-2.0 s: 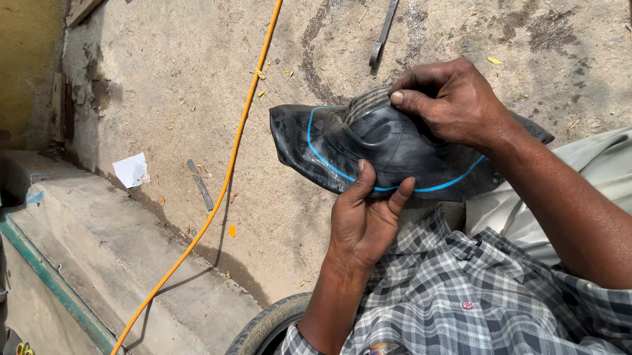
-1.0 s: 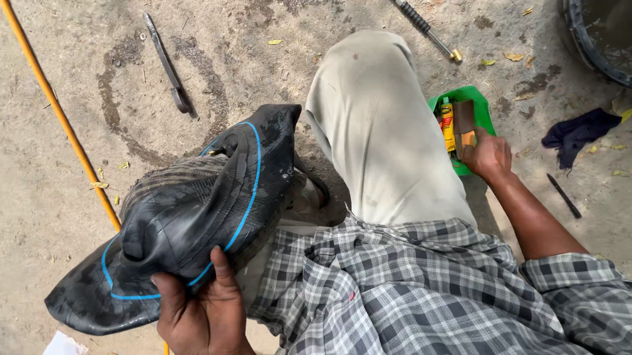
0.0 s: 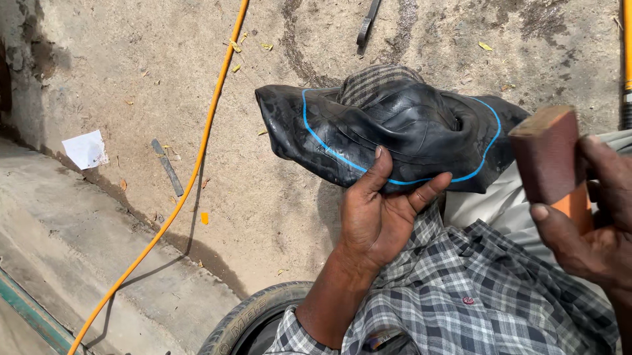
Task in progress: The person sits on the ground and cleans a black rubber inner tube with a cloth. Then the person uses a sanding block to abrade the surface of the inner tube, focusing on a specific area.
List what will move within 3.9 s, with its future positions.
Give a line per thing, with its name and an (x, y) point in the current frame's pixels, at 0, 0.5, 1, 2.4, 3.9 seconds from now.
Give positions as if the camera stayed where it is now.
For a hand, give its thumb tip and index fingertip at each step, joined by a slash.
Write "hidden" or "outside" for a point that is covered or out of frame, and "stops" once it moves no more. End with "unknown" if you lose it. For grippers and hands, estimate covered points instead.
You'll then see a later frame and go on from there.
black rubber inner tube with blue stripe: (390, 136) (365, 145) (381, 156) (363, 148) (367, 147)
maroon and orange sanding block: (553, 170) (447, 114) (487, 153) (440, 124) (458, 115)
left hand: (379, 150)/(410, 138) (386, 165)/(411, 151) (396, 166)/(415, 151) (392, 173)/(409, 159) (396, 176)/(411, 163)
right hand: (518, 210)/(561, 150) (446, 170)/(462, 113) (447, 177)/(482, 116) (439, 170)/(456, 118) (456, 171)/(478, 121)

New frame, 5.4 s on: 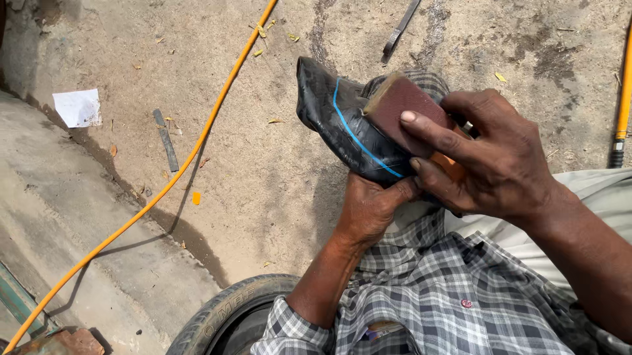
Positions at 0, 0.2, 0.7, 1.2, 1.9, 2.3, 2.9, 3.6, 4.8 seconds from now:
black rubber inner tube with blue stripe: (370, 138) (387, 146) (387, 143) (366, 133) (410, 148) (409, 144) (397, 141) (398, 143) (377, 143)
maroon and orange sanding block: (417, 125) (480, 165) (461, 183) (424, 131) (502, 163) (473, 192) (457, 100) (469, 158) (451, 151)
left hand: (419, 183)/(416, 164) (414, 182)/(409, 163) (414, 181)/(411, 162) (417, 179)/(416, 160) (428, 201)/(426, 175) (433, 197)/(431, 171) (436, 193)/(434, 176) (442, 193)/(445, 186) (428, 188)/(430, 184)
right hand: (429, 172)/(425, 124) (455, 177)/(460, 133) (443, 193)/(441, 148) (440, 176)/(438, 135) (494, 180)/(511, 137) (464, 205)/(474, 164) (460, 159)/(478, 110) (460, 187)/(471, 145) (436, 177)/(443, 132)

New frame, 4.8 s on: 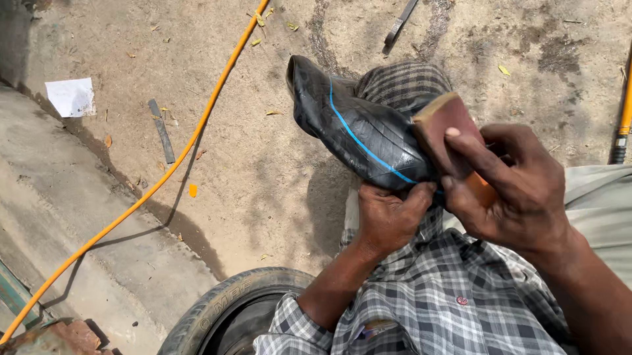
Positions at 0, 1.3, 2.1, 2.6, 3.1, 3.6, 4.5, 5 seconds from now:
black rubber inner tube with blue stripe: (377, 138) (368, 134) (376, 139) (399, 149) (413, 142) (398, 139) (427, 154) (429, 142)
maroon and orange sanding block: (454, 146) (438, 120) (450, 112) (505, 147) (480, 207) (482, 116) (486, 186) (497, 186)
left hand: (431, 183)/(434, 179) (424, 177)/(429, 181) (437, 183)/(440, 184) (438, 179)/(440, 178) (446, 184)/(449, 183) (446, 183)/(451, 185) (407, 166)/(442, 162) (432, 164)/(446, 150)
right hand: (439, 172)/(445, 126) (441, 164)/(452, 118) (448, 156)/(463, 106) (476, 176)/(502, 129) (467, 195)/(493, 147) (471, 166)/(498, 118) (496, 212)/(507, 176) (488, 226)/(515, 185)

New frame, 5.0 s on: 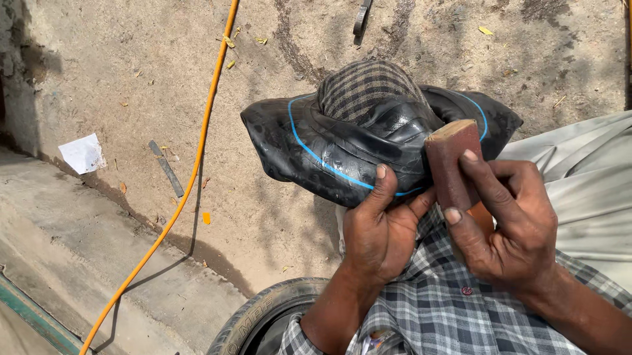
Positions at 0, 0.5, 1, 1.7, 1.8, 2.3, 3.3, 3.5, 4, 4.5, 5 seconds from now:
black rubber inner tube with blue stripe: (377, 150) (380, 152) (365, 151) (374, 148) (364, 155) (379, 164) (356, 157) (345, 158) (335, 164) (331, 169) (351, 169)
maroon and orange sanding block: (458, 177) (455, 192) (450, 141) (460, 165) (468, 103) (473, 181) (473, 113) (432, 166) (431, 149) (373, 139) (416, 175)
left hand: (382, 172)/(398, 152) (403, 170)/(410, 152) (405, 169)/(408, 150) (412, 170)/(419, 159) (412, 176)/(423, 165) (411, 175)/(416, 155) (353, 169)/(374, 152) (334, 168)/(360, 161) (364, 198)/(360, 180) (364, 201)/(359, 185) (377, 205)/(372, 187)
right hand: (459, 219)/(474, 175) (437, 189)/(459, 133) (428, 160)/(446, 104) (442, 175)/(461, 122) (457, 137)/(481, 84) (456, 177)/(484, 123) (445, 145)/(470, 81) (449, 194)/(455, 148) (465, 183)/(455, 149) (390, 186)/(348, 152) (415, 189)/(374, 153)

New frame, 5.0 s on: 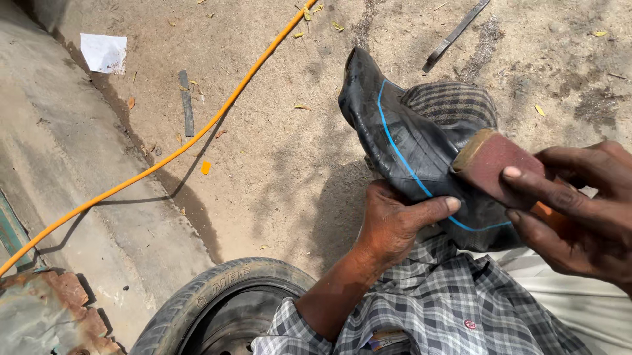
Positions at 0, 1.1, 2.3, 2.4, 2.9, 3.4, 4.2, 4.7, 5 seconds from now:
black rubber inner tube with blue stripe: (427, 163) (423, 160) (417, 152) (407, 141) (431, 156) (437, 153) (404, 143) stops
maroon and orange sanding block: (509, 180) (522, 159) (488, 183) (473, 123) (545, 147) (494, 216) (479, 164) (513, 119) (489, 129)
left hand: (444, 202)/(441, 185) (446, 188)/(443, 174) (449, 195)/(445, 176) (454, 199)/(452, 179) (458, 195)/(458, 178) (456, 193)/(459, 177) (444, 185)/(444, 178) (447, 186)/(450, 176) (454, 192)/(458, 184)
right hand: (493, 196)/(480, 147) (486, 185)/(483, 140) (472, 207)/(485, 170) (479, 188)/(497, 147) (497, 190)/(527, 149) (481, 208)/(508, 170) (463, 185)/(478, 146) (490, 178)/(517, 140) (480, 180)/(504, 144)

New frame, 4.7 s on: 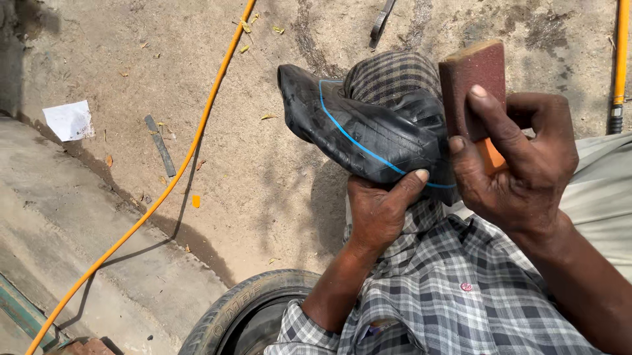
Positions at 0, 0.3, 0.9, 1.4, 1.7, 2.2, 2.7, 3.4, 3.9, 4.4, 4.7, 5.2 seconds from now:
black rubber inner tube with blue stripe: (383, 136) (381, 139) (397, 138) (371, 138) (375, 139) (356, 131) (392, 135) (377, 134) (386, 132) (415, 144) (404, 154) (406, 144)
maroon and orange sanding block: (475, 106) (454, 118) (469, 175) (426, 115) (444, 151) (390, 71) (471, 142) (456, 135) (501, 82) (486, 198) (523, 147) (480, 195)
left hand: (422, 177)/(424, 166) (429, 181)/(432, 174) (431, 181)/(432, 174) (423, 179)/(424, 170) (416, 176)/(416, 169) (402, 173)/(402, 159) (418, 184)/(413, 162) (426, 174)/(430, 164) (435, 176)/(438, 173) (448, 183)/(452, 179) (448, 185)/(451, 183) (445, 185)/(445, 189)
right hand: (461, 164)/(480, 126) (452, 168)/(468, 131) (454, 186)/(464, 149) (439, 160)/(444, 120) (429, 169)/(428, 129) (419, 129)/(419, 82) (482, 185)/(492, 152) (448, 165)/(465, 122) (479, 148)/(511, 104) (468, 188)/(497, 145) (488, 182)/(516, 141) (462, 186)/(480, 144)

